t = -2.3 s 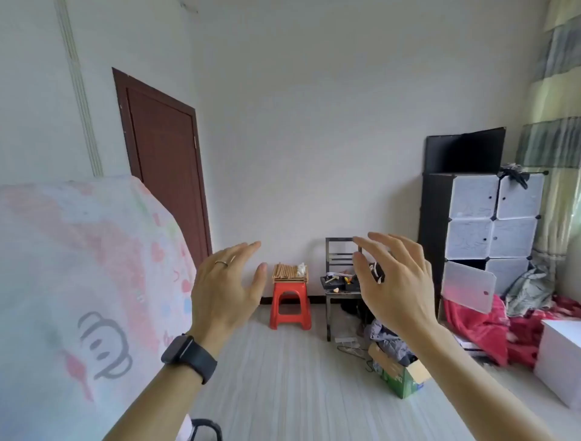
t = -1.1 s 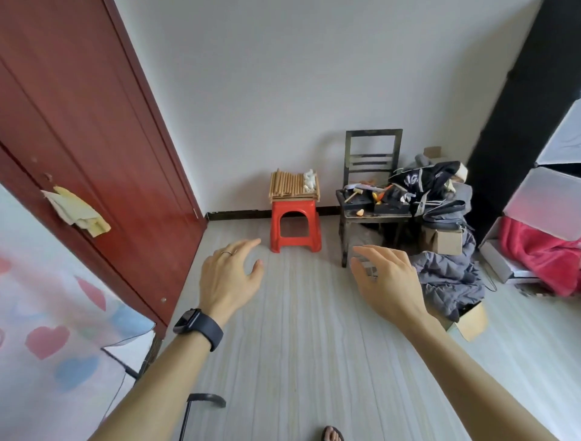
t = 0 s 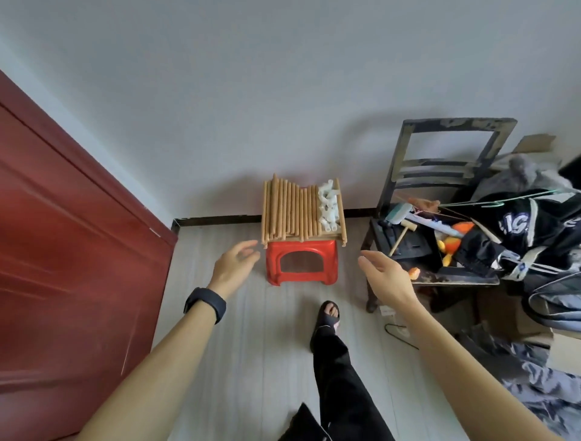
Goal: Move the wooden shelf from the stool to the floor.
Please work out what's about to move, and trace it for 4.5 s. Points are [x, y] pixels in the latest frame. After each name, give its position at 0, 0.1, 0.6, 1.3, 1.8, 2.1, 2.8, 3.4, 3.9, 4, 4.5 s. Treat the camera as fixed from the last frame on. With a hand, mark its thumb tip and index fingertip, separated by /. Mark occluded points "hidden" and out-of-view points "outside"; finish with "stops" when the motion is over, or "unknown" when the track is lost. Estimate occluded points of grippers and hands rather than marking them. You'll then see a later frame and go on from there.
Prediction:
slatted wooden shelf: [303, 214] [303, 214] [303, 214] [303, 213] [314, 169] [370, 143] outside outside hidden hidden hidden
pair of wooden rods: [272, 207] [272, 207] [272, 207] [270, 209] [278, 153] [333, 111] outside outside hidden hidden hidden
bunch of five wooden rods: [310, 212] [310, 212] [310, 212] [310, 212] [324, 170] [382, 148] outside outside hidden hidden hidden
bunch of four wooden rods: [283, 209] [283, 209] [283, 209] [281, 210] [290, 158] [345, 121] outside outside hidden hidden hidden
bunch of three wooden rods: [296, 210] [296, 210] [296, 210] [292, 209] [304, 160] [361, 130] outside outside hidden hidden hidden
white plastic connector: hidden hidden [325, 172] [327, 184] [359, 139] [445, 121] outside hidden hidden hidden hidden
handful of white plastic connectors: [328, 200] [328, 200] [328, 200] [329, 197] [355, 154] [430, 141] outside hidden hidden hidden hidden
cluster of white plastic connectors: [330, 220] [330, 220] [330, 220] [330, 221] [348, 183] [403, 175] outside hidden hidden hidden hidden
left hand: [257, 252]/[260, 242] [260, 229]/[261, 222] [262, 191]/[260, 200] [264, 202]/[268, 208] [274, 141]/[273, 150] [335, 93]/[335, 106] outside outside unknown
right hand: [360, 258]/[357, 253] [360, 226]/[357, 226] [351, 192]/[347, 199] [340, 203]/[338, 212] [367, 169]/[367, 183] [440, 160]/[425, 177] outside unknown

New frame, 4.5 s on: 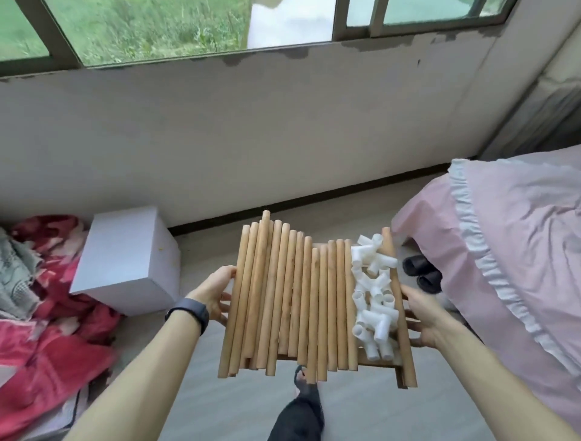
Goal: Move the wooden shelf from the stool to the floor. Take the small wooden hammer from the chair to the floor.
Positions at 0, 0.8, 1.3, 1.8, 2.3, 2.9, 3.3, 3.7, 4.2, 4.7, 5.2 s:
slatted wooden shelf: [318, 305] [322, 309] [318, 327] stops
pair of wooden rods: [251, 291] [289, 312] [291, 333] stops
bunch of five wooden rods: [331, 308] [330, 308] [324, 326] stops
bunch of four wooden rods: [272, 298] [300, 310] [300, 331] stops
bunch of three wooden rods: [295, 296] [313, 308] [310, 327] stops
white plastic connector: [370, 243] [339, 271] [329, 296] [331, 293] hidden hidden hidden hidden hidden hidden hidden
handful of white plastic connectors: [372, 268] [344, 284] [334, 307] stops
cluster of white plastic connectors: [375, 326] [353, 309] [342, 327] stops
left hand: [241, 270]/[242, 286] [275, 306]/[286, 310] [283, 329]/[291, 329] [290, 315]/[288, 320] [282, 172]/[266, 162] [0, 302]/outside unknown
right hand: [386, 281]/[383, 300] [354, 287]/[352, 294] [344, 312]/[341, 315] [347, 301]/[346, 305] [311, 166]/[308, 166] [117, 182]/[83, 157] unknown

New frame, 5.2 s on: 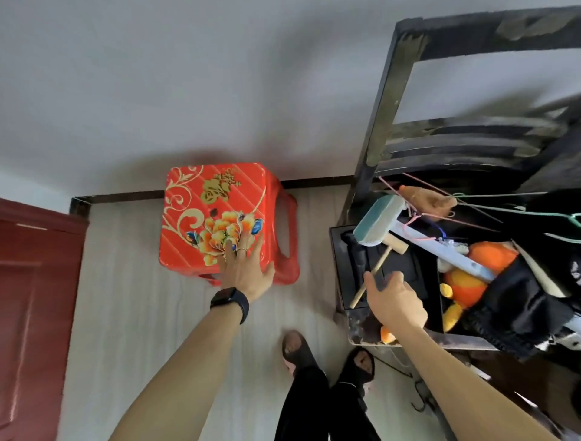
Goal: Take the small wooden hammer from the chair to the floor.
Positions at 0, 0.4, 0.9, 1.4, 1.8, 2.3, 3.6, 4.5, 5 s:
small wooden hammer: [381, 264] [391, 265] outside hidden hidden hidden hidden outside outside
left hand: [272, 262]/[260, 234] [261, 269]/[251, 245] [447, 266]/[444, 227] unknown
right hand: [368, 273]/[386, 285] [383, 284]/[386, 295] outside unknown

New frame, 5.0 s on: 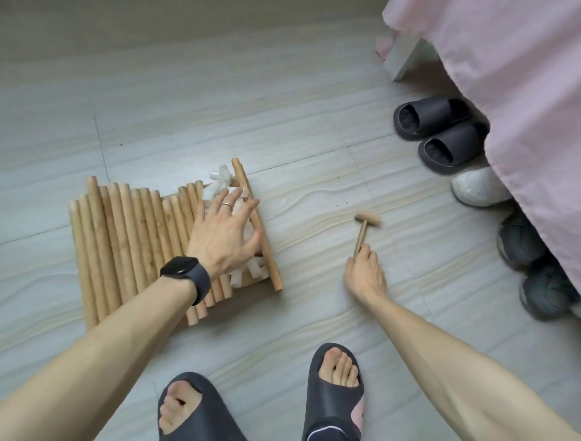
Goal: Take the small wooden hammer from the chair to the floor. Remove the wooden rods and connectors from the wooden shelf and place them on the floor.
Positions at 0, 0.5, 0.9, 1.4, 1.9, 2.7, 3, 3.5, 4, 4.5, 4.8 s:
small wooden hammer: [363, 233] [320, 227] stops
pair of wooden rods: [100, 250] [100, 250] [100, 250] [100, 250] [79, 266] [71, 279] [76, 285] [89, 290] outside outside outside
bunch of five wooden rods: [186, 241] [186, 241] [186, 241] [186, 241] [175, 251] [175, 254] [181, 258] [177, 246] [45, 342] [27, 389] [13, 396]
left hand: [260, 225]/[256, 197] [185, 229]/[183, 183] [94, 287]/[87, 239] [118, 252]/[77, 245] [97, 254]/[72, 245] [88, 285]/[92, 277] [100, 286]/[95, 282] [123, 272]/[106, 288] outside outside outside
right hand: [351, 258]/[360, 253] [298, 245]/[315, 223] [218, 235]/[233, 212] [173, 238]/[205, 207] [153, 242]/[189, 220] [151, 244]/[183, 225] [159, 246]/[186, 227] [162, 225]/[192, 210] [11, 325]/[37, 322] [2, 382]/[42, 337] [36, 362]/[53, 340]

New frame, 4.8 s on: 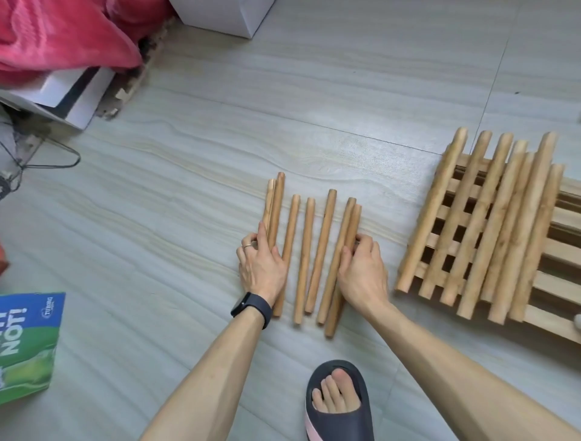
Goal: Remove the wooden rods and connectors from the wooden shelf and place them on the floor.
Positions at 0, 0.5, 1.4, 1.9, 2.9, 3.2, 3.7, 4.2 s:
pair of wooden rods: [271, 227] [277, 227] [322, 241] [322, 241] [322, 241] [322, 241] [322, 241] [273, 236]
bunch of five wooden rods: [322, 259] [307, 256] stops
bunch of four wooden rods: [468, 218] [468, 218] [468, 218] [472, 228] [439, 205] [285, 174] [244, 222] [254, 226]
bunch of three wooden rods: [524, 232] [524, 232] [524, 232] [523, 241] [550, 247] [392, 256] [347, 263] [330, 271]
left hand: [274, 248]/[260, 223] [273, 249]/[266, 221] [514, 219]/[453, 206] [507, 214]/[474, 197] [468, 207]/[439, 170] [309, 174]/[284, 159] [253, 233]/[236, 203] [278, 228]/[258, 207]
right hand: [347, 247]/[356, 237] [318, 262]/[332, 235] [525, 231]/[544, 222] [501, 238]/[543, 220] [527, 250]/[553, 224] [375, 257]/[388, 232] [335, 266]/[353, 248] [315, 276]/[350, 251]

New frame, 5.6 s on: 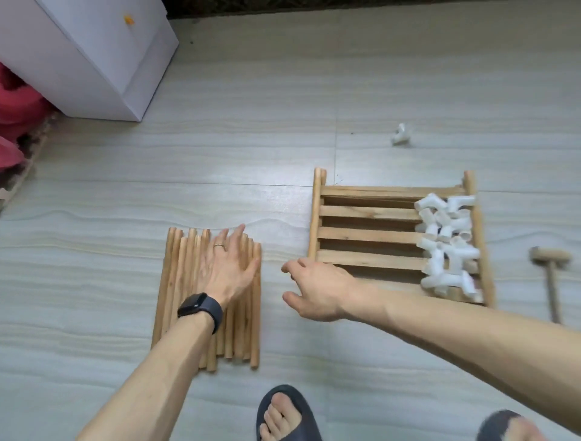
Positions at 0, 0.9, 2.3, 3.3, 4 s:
white plastic connector: [400, 135] [400, 135] [297, 220] outside hidden
handful of white plastic connectors: [445, 216] [434, 213] [426, 202] [206, 408] hidden
left hand: [259, 253]/[240, 224] [398, 164]/[399, 135] [319, 222]/[319, 214] [191, 403]/[187, 384] [403, 277]/[402, 233]
right hand: [285, 290]/[287, 267] [417, 218]/[421, 188] [417, 196]/[420, 188] [208, 397]/[206, 387] [435, 266]/[442, 242]

